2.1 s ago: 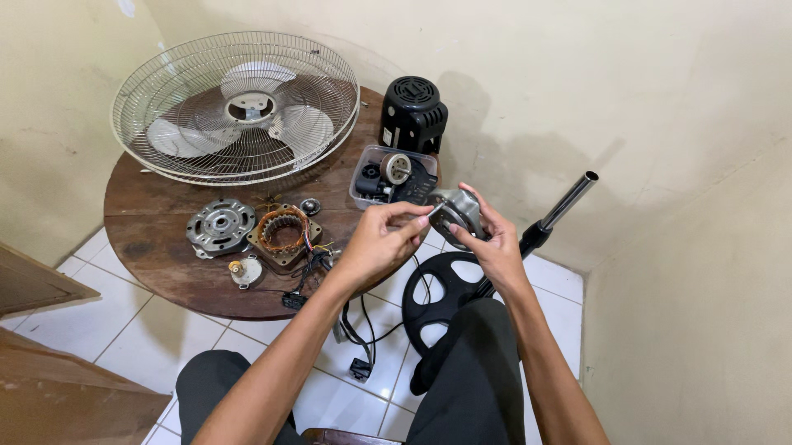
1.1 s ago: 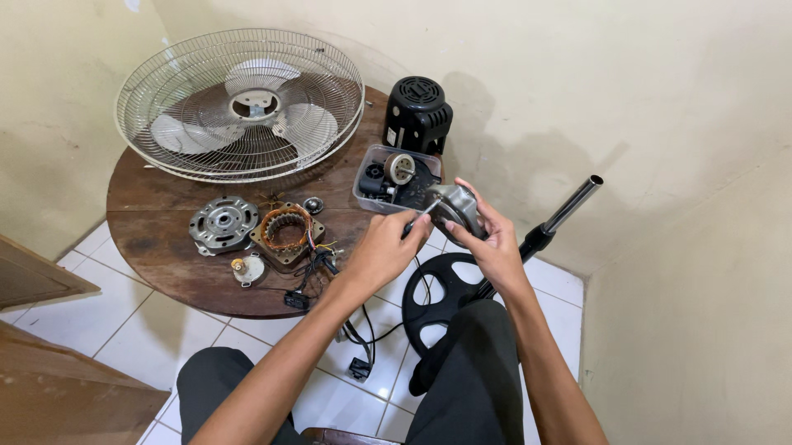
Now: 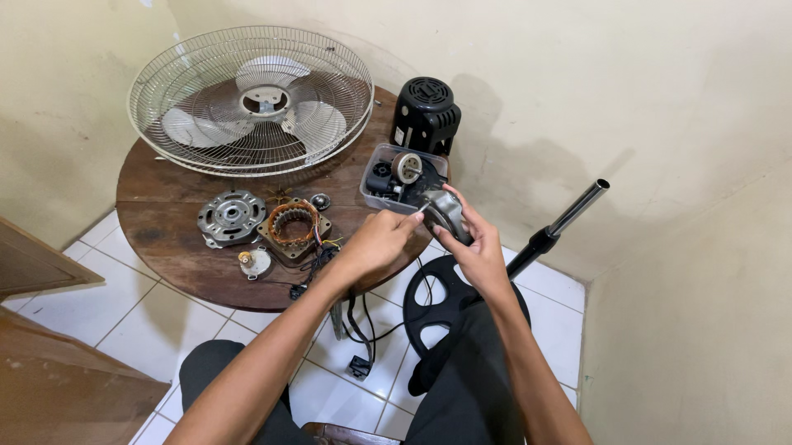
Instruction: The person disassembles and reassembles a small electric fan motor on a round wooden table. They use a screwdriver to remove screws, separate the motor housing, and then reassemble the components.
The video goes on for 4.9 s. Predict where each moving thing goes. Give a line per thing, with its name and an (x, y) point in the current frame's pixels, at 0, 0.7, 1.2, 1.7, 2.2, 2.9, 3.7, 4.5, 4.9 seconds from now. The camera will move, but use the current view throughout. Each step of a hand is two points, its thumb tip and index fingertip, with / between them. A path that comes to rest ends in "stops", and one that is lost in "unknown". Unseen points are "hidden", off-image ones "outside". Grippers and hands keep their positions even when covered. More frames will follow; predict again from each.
silver metal motor end cover: (447, 219) (442, 223) (443, 224) (455, 218) (452, 221) (407, 240) (376, 250) stops
black-handled screwdriver: (410, 218) (405, 221) (405, 221) (418, 206) (416, 214) (379, 216) (351, 213) (346, 198) (365, 200)
left hand: (424, 211)/(411, 236) (416, 222)/(397, 232) (416, 221)/(395, 227) (416, 216)/(420, 197) (425, 202)/(428, 198) (383, 220)/(395, 209) (355, 222)/(356, 204) (345, 185)/(347, 188) (379, 194)/(363, 183)
right hand: (434, 231)/(444, 186) (434, 232)/(442, 192) (432, 234)/(442, 192) (455, 222)/(456, 205) (451, 224)/(448, 214) (418, 230)/(411, 225) (384, 237)/(397, 223) (361, 248)/(380, 220) (364, 248)/(376, 221)

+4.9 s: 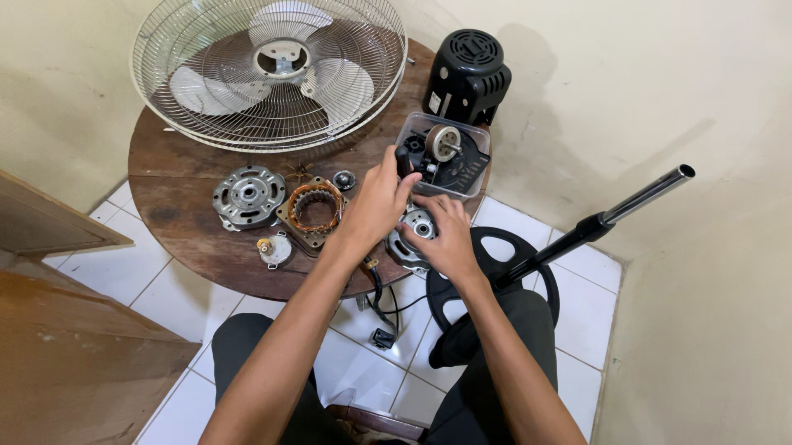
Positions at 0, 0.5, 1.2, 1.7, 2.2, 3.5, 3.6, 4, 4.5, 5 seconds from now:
black-handled screwdriver: (402, 177) (407, 177) (415, 181) (414, 182) (417, 180) (417, 176) (417, 176) (416, 170) (417, 170) (418, 176)
left hand: (419, 172)/(400, 157) (423, 176)/(403, 161) (438, 193)/(417, 157) (434, 178)/(449, 158) (436, 182)/(438, 161) (424, 172)/(433, 155) (428, 173)/(426, 153) (438, 169)/(442, 146) (443, 172)/(422, 151) (434, 168)/(439, 147)
right hand: (399, 230)/(412, 199) (400, 231)/(411, 199) (419, 211)/(420, 204) (412, 210)/(412, 208) stops

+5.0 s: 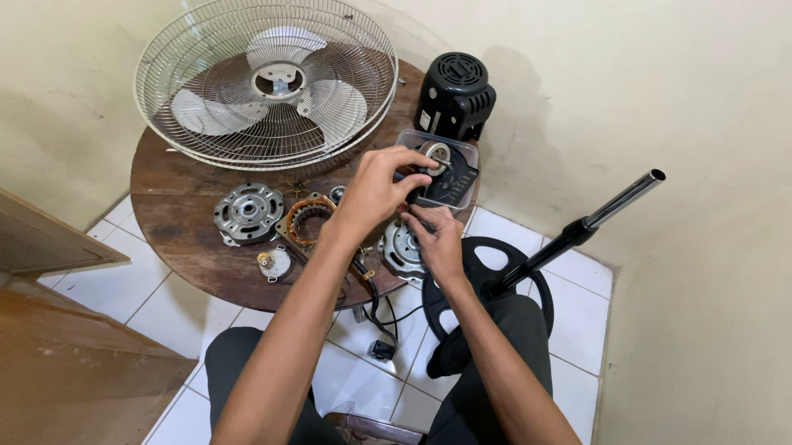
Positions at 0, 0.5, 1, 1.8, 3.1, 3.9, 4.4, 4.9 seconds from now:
left hand: (428, 181)/(432, 161) (428, 184)/(432, 166) (434, 184)/(424, 163) (431, 184)/(413, 170) (430, 183)/(409, 170) (427, 178)/(421, 160) (439, 189)/(420, 171) (430, 181)/(422, 167)

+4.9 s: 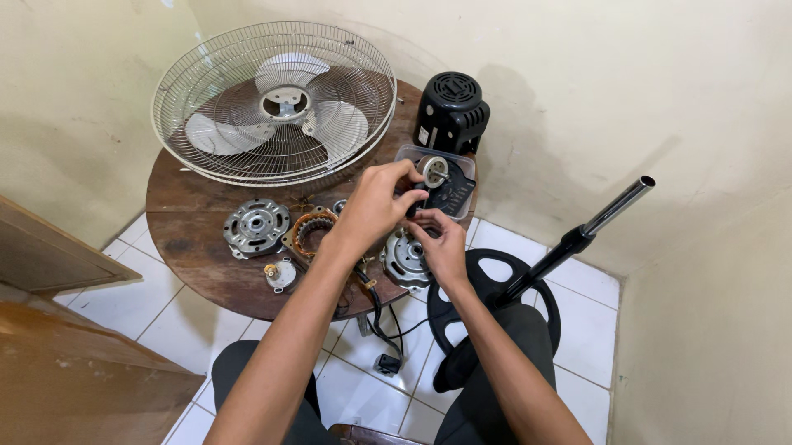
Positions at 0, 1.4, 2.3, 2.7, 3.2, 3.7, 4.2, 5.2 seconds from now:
left hand: (425, 193)/(416, 180) (423, 193)/(416, 180) (422, 197)/(395, 187) (419, 192)/(423, 179) (420, 191)/(423, 175) (424, 199)/(401, 186) (421, 196)/(429, 183) (420, 199)/(408, 182)

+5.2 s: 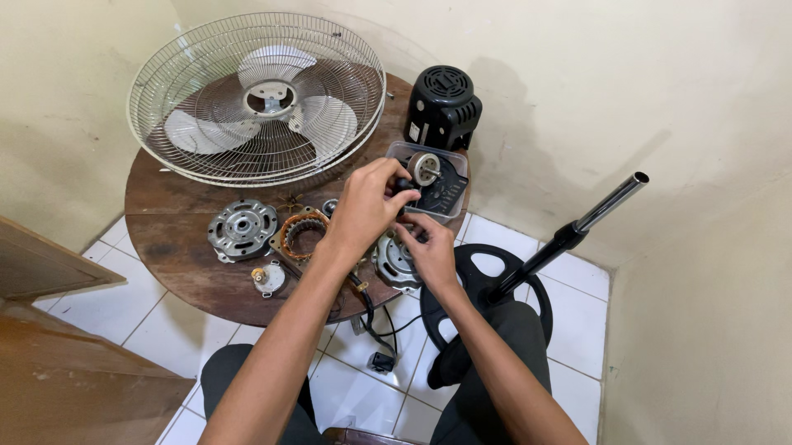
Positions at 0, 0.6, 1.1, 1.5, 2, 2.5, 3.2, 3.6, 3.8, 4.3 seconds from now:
left hand: (416, 197)/(403, 180) (418, 200)/(412, 178) (419, 198)/(419, 181) (419, 200)/(412, 182) (416, 196)/(404, 179) (415, 196)/(413, 178) (419, 199)/(425, 185) (414, 176)/(412, 205) (424, 183)/(409, 210) (403, 163)/(404, 191)
right hand: (396, 227)/(400, 220) (400, 226)/(400, 221) (398, 226)/(398, 222) (402, 223)/(402, 216) (403, 223)/(401, 214) (403, 225)/(400, 218) (406, 225)/(402, 220) (424, 232)/(415, 212) (425, 229)/(416, 214) (413, 231)/(403, 218)

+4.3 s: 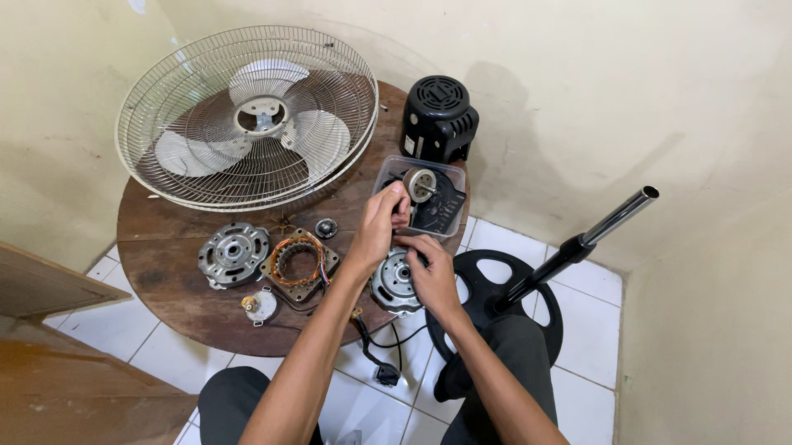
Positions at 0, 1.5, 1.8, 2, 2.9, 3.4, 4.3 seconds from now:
left hand: (396, 185)/(398, 213) (407, 223)/(384, 208) (404, 223)/(410, 197) (403, 223)/(404, 206) (412, 213)/(405, 198) (409, 218)/(412, 191) (402, 213)/(394, 200)
right hand: (410, 253)/(399, 239) (384, 267)/(396, 243) (398, 249)/(396, 242) (397, 249)/(396, 242) (394, 251)/(395, 242) (395, 250)/(398, 242) (408, 247)/(397, 241)

